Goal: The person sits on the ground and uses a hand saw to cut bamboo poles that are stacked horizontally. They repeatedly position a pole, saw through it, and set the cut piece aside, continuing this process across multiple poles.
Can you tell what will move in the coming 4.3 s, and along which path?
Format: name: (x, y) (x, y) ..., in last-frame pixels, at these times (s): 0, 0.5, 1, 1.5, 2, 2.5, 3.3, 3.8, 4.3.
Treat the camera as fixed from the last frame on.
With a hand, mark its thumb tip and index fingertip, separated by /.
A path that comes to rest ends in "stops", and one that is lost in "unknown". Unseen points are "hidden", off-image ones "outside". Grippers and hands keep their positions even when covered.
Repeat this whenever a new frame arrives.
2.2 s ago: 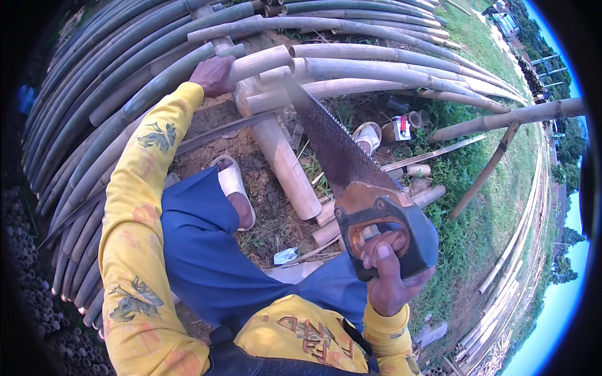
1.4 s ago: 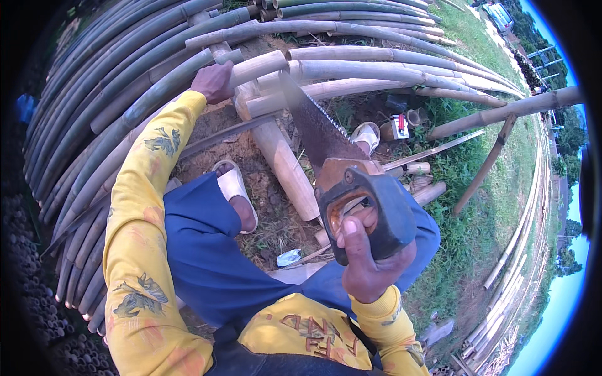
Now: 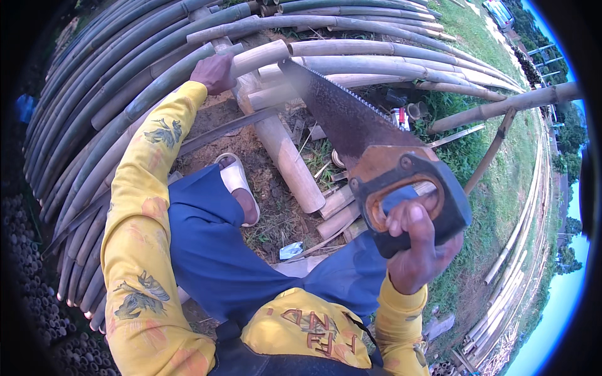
hand saw: (372, 150) (499, 220) (484, 245) (452, 267) (431, 264) (403, 251) (418, 244) (418, 244) hidden
shorter pale bamboo section: (141, 124) (129, 150) (96, 148) (83, 124) stops
long pale bamboo pole: (376, 66) (376, 66) (376, 66) (376, 66) (407, 63) (416, 47) (326, 64) (338, 65) (265, 68)
left hand: (232, 76)/(227, 59) (203, 107)/(200, 91) (142, 95)/(136, 78) (322, 39)/(314, 35) (351, 68)/(350, 55) (216, 50)/(222, 30) (91, 121)/(95, 97) (299, 80)/(291, 60) (183, 102)/(181, 84)
right hand: (424, 218)/(424, 215) (504, 285)/(504, 282) (482, 270)/(481, 268) (454, 292)/(459, 291) (400, 279)/(411, 278) (367, 265)/(379, 255) (368, 265)/(375, 257) (366, 265)/(371, 256) (420, 232)/(426, 224)

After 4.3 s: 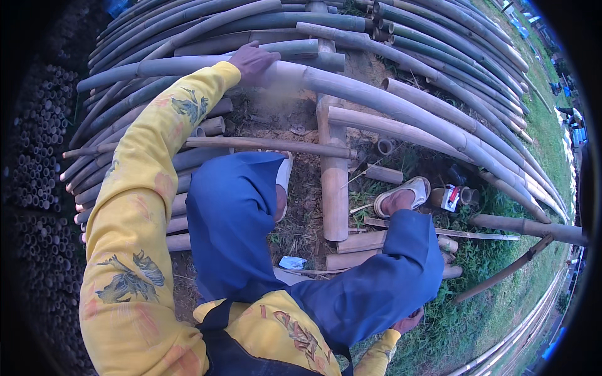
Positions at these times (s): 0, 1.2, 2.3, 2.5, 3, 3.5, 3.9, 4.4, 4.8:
hand saw: (413, 320) (413, 320) (413, 320) (413, 320) (413, 320) (413, 320) (413, 320) (413, 320) (402, 325)
long pale bamboo pole: (362, 92) (412, 122) stops
thin split bamboo strip: (202, 142) (197, 121) (191, 85) (184, 85) (218, 78) (248, 76) (209, 81) (307, 81) (312, 81)
left hand: (276, 81)/(282, 65) (195, 112)/(202, 114) (197, 73)/(197, 81) (186, 72)/(185, 79) (240, 69)/(217, 56) (317, 112)/(324, 84) (320, 110)/(323, 88) (302, 92)/(315, 73) (300, 94)/(309, 75)
right hand: (411, 310)/(420, 306) (367, 164)/(367, 149) (365, 133)/(354, 104) (355, 121)/(344, 92) (354, 109)/(351, 90) (356, 110)/(354, 91) (455, 240)/(463, 227) (343, 321)/(344, 328) (351, 313)/(353, 323)

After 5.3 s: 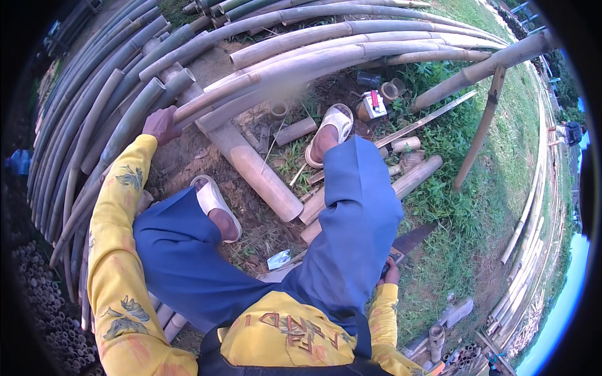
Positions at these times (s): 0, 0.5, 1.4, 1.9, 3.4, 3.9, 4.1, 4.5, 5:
hand saw: (404, 244) (498, 250) (270, 125) (271, 129) (270, 99) (273, 99) (267, 100) (288, 151) (292, 158)
long pale bamboo pole: (292, 66) (292, 66) (292, 66) (292, 66) (292, 66) (292, 66) (252, 85) (263, 85) (261, 86)
thin split bamboo strip: (160, 127) (139, 145) (134, 151) (128, 156) (127, 158) (130, 213) (136, 221) stops
left hand: (180, 130)/(175, 115) (174, 137)/(168, 121) (171, 143)/(167, 124) (172, 142)/(169, 124) (176, 140)/(170, 122) (191, 176)/(183, 163) (184, 136)/(171, 115) (182, 132)/(174, 119) (176, 128)/(170, 117)
right hand: (386, 260)/(385, 258) (456, 315)/(469, 298) (274, 170)/(283, 166) (277, 177)/(284, 170) (280, 147)/(285, 143) (278, 146)/(287, 144) (273, 147)/(281, 142) (294, 201)/(298, 189) (300, 208)/(300, 193)

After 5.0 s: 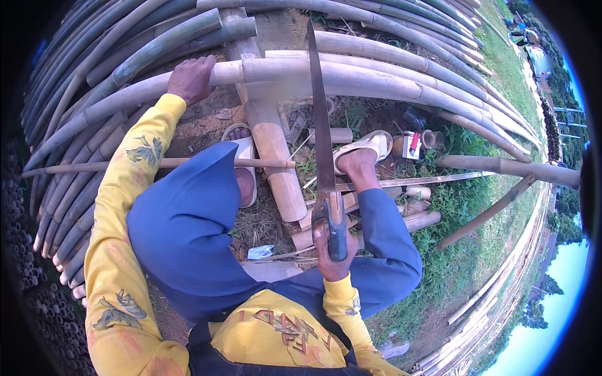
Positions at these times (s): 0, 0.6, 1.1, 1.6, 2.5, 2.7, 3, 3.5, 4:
hand saw: (325, 169) (324, 178) (329, 178) (327, 158) (324, 181) (319, 113) (322, 171) (321, 157) (310, 100)
long pale bamboo pole: (310, 71) (309, 74) (313, 76) (316, 78) (311, 77) (312, 82) (309, 78) (312, 81) (302, 33)
left hand: (209, 78)/(208, 63) (211, 85)/(209, 67) (213, 88)/(211, 69) (210, 88)/(209, 70) (208, 89)/(207, 69) (211, 93)/(210, 72) (210, 93)/(209, 74) (210, 94)/(211, 73) (181, 53)/(180, 33)
right hand: (316, 223)/(322, 209) (318, 233)/(326, 217) (321, 234)/(329, 221) (324, 221)/(329, 217) (319, 234)/(328, 216) (313, 163)/(320, 160) (320, 220)/(324, 210) (316, 226)/(324, 209) (305, 177)/(313, 173)

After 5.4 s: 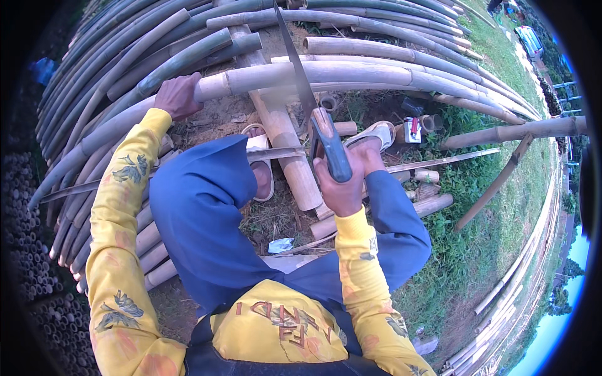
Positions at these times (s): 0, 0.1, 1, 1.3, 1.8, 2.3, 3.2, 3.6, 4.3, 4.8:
hand saw: (309, 102) (304, 103) (310, 127) (331, 175) (322, 141) (327, 145) (324, 173) (314, 136) (317, 125) (318, 131)
left hand: (195, 105)/(192, 87) (194, 102)/(191, 85) (196, 107)/(194, 89) (197, 102)/(193, 85) (198, 111)/(193, 94) (200, 113)/(198, 94) (194, 119)/(197, 105) stops
right hand: (316, 174)/(321, 168) (311, 172)/(316, 166) (323, 193)/(328, 187) (348, 253)/(355, 246) (335, 225)/(343, 220) (335, 219)/(341, 213) (332, 223)/(338, 213) (321, 200)/(328, 193) (324, 192)/(331, 188) (327, 189)/(334, 187)

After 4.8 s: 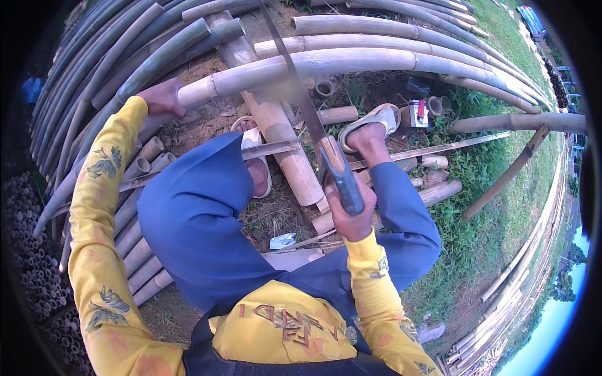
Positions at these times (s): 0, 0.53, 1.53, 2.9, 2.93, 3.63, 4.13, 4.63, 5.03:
hand saw: (314, 125) (301, 88) (300, 95) (304, 98) (307, 102) (323, 170) (318, 162) (309, 104) (303, 88)
long pale bamboo pole: (287, 67) (285, 64) (286, 63) (291, 65) (294, 63) (287, 59) (286, 63) (290, 55) (292, 58)
left hand: (179, 116)/(183, 104) (180, 114)/(185, 100) (180, 115)/(184, 103) (186, 113)/(192, 93) (184, 111)/(192, 92) (185, 106)/(190, 79) (192, 101)/(191, 82) (190, 95)/(189, 77) (189, 93)/(186, 75)
right hand: (328, 190)/(335, 188) (313, 163)/(322, 161) (309, 163)/(316, 158) (312, 167)/(322, 162) (314, 178)/(324, 173) (331, 251)/(338, 237) (326, 235)/(333, 225) (316, 175)/(323, 167) (312, 162)/(318, 157)

